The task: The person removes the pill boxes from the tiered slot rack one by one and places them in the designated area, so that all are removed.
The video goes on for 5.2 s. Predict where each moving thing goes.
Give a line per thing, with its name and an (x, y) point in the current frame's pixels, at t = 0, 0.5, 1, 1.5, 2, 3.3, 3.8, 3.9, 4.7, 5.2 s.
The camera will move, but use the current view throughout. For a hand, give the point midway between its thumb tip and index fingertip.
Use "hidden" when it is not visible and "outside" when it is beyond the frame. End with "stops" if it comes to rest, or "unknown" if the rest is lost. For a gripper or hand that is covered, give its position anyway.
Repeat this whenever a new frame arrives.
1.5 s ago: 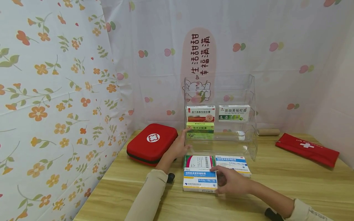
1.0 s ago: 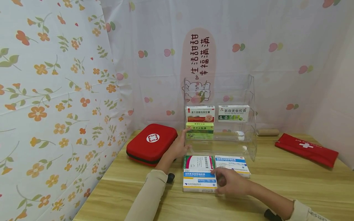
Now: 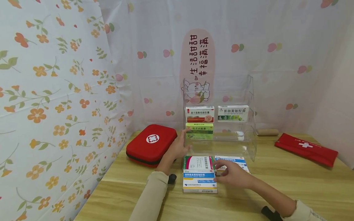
lime green pill box: (199, 131) (199, 131) (199, 131) (199, 131) (199, 131) (199, 130) (199, 130) (199, 130) (202, 128) (207, 127)
right hand: (214, 174) (217, 160) (220, 148) (217, 141) (212, 135) (210, 130) (210, 131) (210, 131) (214, 128) (219, 128)

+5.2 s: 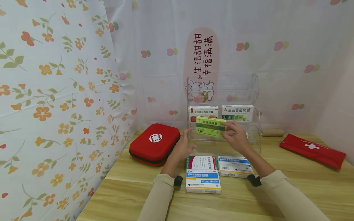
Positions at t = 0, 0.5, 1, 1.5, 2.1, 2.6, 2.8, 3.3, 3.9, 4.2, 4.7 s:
lime green pill box: (211, 126) (214, 129) (218, 132) (223, 138) (229, 146) (236, 157) (238, 162) (242, 173) (241, 185) stops
right hand: (223, 128) (228, 131) (233, 134) (240, 140) (246, 149) (254, 158) (256, 162) (260, 171) (258, 179) (258, 181) (258, 183)

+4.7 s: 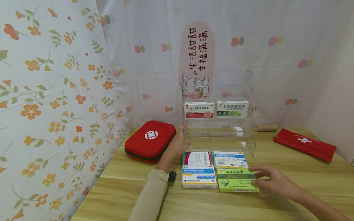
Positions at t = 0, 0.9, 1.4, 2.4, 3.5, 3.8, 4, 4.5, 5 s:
right hand: (253, 177) (252, 182) (253, 184) (248, 164) (245, 130) (246, 123) (247, 118) (242, 111) (241, 108)

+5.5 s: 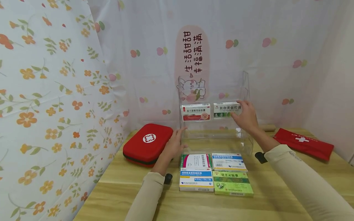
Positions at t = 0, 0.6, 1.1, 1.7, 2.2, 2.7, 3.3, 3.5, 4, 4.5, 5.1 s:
white pill box with green band: (228, 110) (225, 110) (225, 110) (225, 109) (226, 107) (226, 103) (227, 96) (229, 95) (233, 99) (233, 106) (233, 125)
right hand: (237, 107) (236, 110) (235, 109) (238, 107) (239, 105) (239, 100) (242, 96) (243, 94) (244, 100) (247, 109) (248, 125)

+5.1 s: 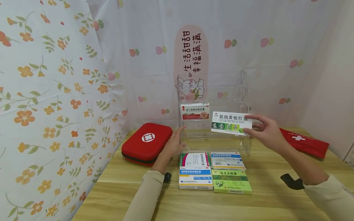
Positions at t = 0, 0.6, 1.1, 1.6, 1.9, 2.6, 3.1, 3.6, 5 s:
white pill box with green band: (232, 123) (236, 135) (244, 142) (252, 149) (258, 153) (268, 159) (265, 159) (262, 160) (260, 162)
right hand: (246, 124) (255, 134) (263, 141) (271, 147) (278, 150) (283, 154) (280, 155) (276, 157) (276, 157)

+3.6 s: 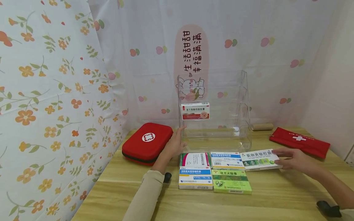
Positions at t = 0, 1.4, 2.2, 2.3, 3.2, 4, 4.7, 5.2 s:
white pill box with green band: (261, 160) (259, 162) (253, 163) stops
right hand: (276, 158) (276, 157) (273, 142) (272, 141) (250, 126) (231, 121) (221, 116) (216, 112)

